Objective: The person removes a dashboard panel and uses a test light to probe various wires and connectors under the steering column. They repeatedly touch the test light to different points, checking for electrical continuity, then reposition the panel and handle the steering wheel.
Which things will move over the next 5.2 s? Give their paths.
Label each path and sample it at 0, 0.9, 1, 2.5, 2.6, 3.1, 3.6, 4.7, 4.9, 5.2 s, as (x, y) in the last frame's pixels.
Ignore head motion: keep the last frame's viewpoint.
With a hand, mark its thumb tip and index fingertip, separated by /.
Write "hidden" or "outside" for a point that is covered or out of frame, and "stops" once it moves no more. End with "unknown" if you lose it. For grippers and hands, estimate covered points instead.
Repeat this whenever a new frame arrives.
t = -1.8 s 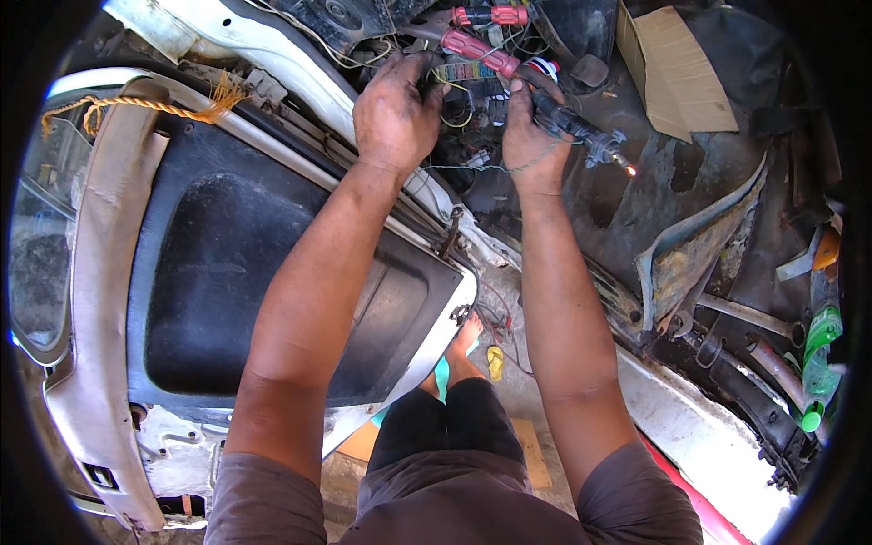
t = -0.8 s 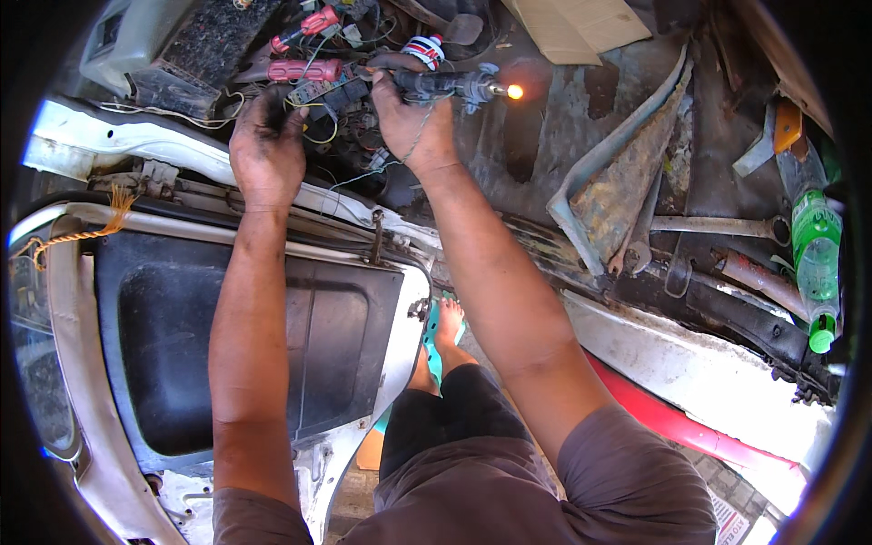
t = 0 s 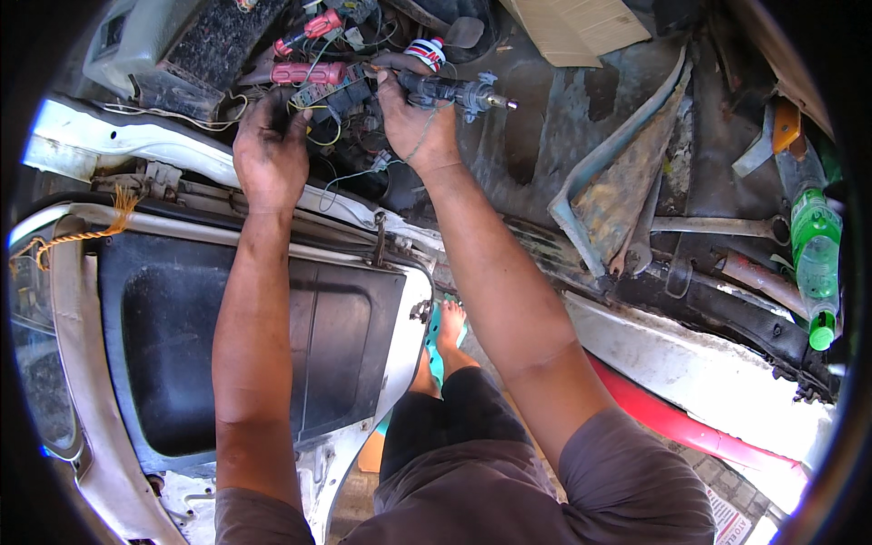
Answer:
test light probe with bulb and wire: (447, 91) (462, 80) (460, 81) (402, 106) (440, 84) (448, 92) (461, 137) (465, 206) stops
left hand: (307, 114)/(290, 96) (299, 118)/(282, 102) (301, 119)/(284, 102) (306, 117)/(286, 100) (305, 118)/(285, 101) (308, 119)/(287, 100) (304, 119)/(286, 102) outside outside outside
right hand: (380, 76)/(379, 67) (389, 74)/(384, 73) (389, 74)/(383, 73) (372, 83)/(367, 72) (380, 76)/(378, 69) (387, 79)/(385, 72) (415, 111)/(417, 92) (435, 189)/(438, 172) (435, 191)/(438, 174) (433, 198)/(435, 182)

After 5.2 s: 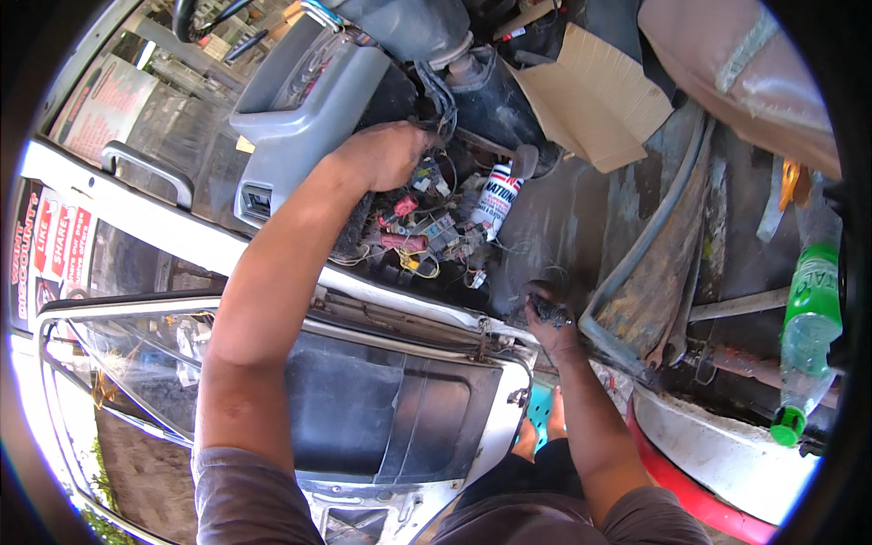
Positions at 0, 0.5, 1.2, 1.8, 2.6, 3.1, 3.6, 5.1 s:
test light probe with bulb and wire: (548, 309) (533, 324) (477, 158) (471, 163) (546, 220) (512, 362) (535, 302) (492, 181)
left hand: (405, 152)/(431, 136) (319, 152)/(305, 143) (307, 154)/(300, 152) (309, 153)/(302, 154) (302, 150)/(295, 150) (297, 146)/(287, 147) (294, 146)/(284, 146) (304, 147)/(288, 147)
right hand: (526, 303)/(527, 289) (506, 293)/(503, 282) (442, 174)/(447, 159) (450, 173)/(452, 159) (509, 206)/(516, 193) (494, 350)/(493, 329) (520, 294)/(529, 281) (469, 185)/(473, 183)

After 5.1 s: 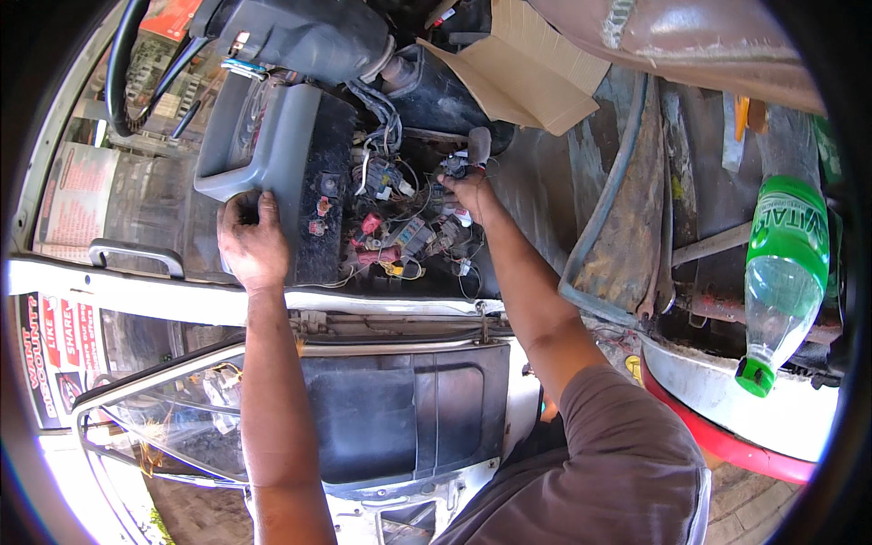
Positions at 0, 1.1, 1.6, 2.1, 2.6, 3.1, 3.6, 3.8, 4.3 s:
test light probe with bulb and wire: (456, 168) (482, 178) (510, 200) (515, 189) (500, 190) (502, 186) (504, 179) (502, 181) (500, 171)
right hand: (434, 179)/(439, 175) (455, 175)/(455, 173) (474, 193)/(478, 198) (473, 181)/(468, 184) (463, 178)/(456, 184) (462, 177)/(453, 182) (463, 176)/(458, 178) (461, 177)/(456, 178) (456, 178)/(456, 178)

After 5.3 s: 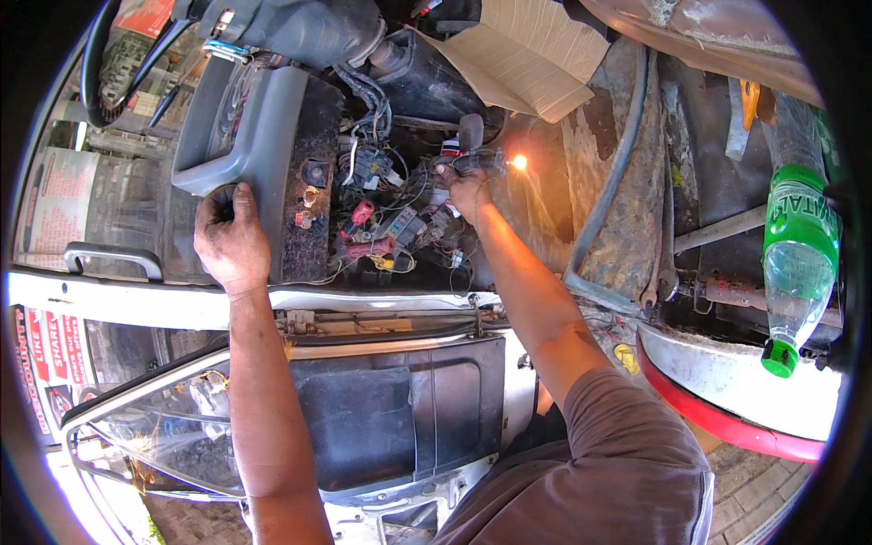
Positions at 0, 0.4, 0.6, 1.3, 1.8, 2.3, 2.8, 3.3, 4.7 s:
right hand: (438, 164)/(436, 165) (445, 177)/(444, 181) (440, 176)/(441, 179) (446, 177)/(445, 176) (443, 178)/(440, 178) (442, 172)/(439, 174) stops

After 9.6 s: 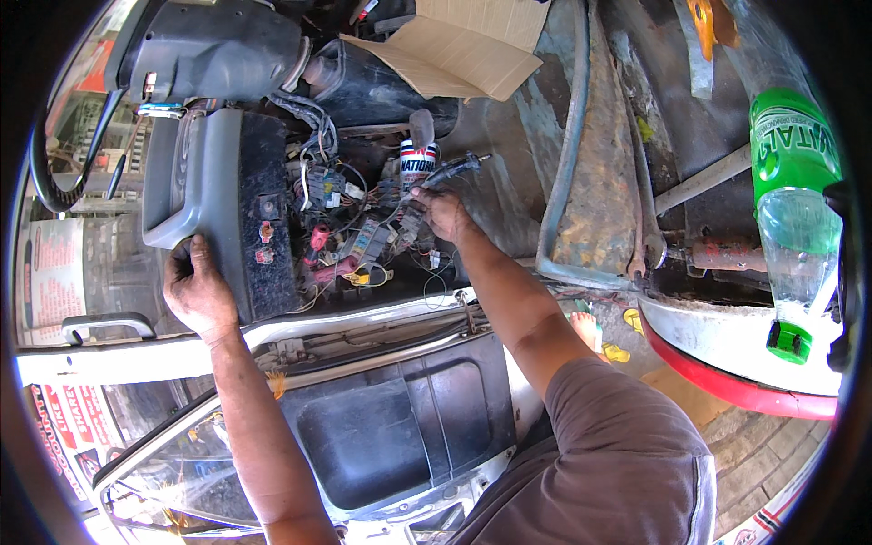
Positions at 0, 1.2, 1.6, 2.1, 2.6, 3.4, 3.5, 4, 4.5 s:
test light probe with bulb and wire: (451, 169) (440, 165) (448, 161) (448, 160) (463, 143) (406, 170) stops
right hand: (411, 189)/(408, 187) (403, 182)/(398, 180) (407, 183)/(403, 181) (409, 184)/(407, 181) (394, 159)/(397, 154) (356, 184)/(356, 180) stops

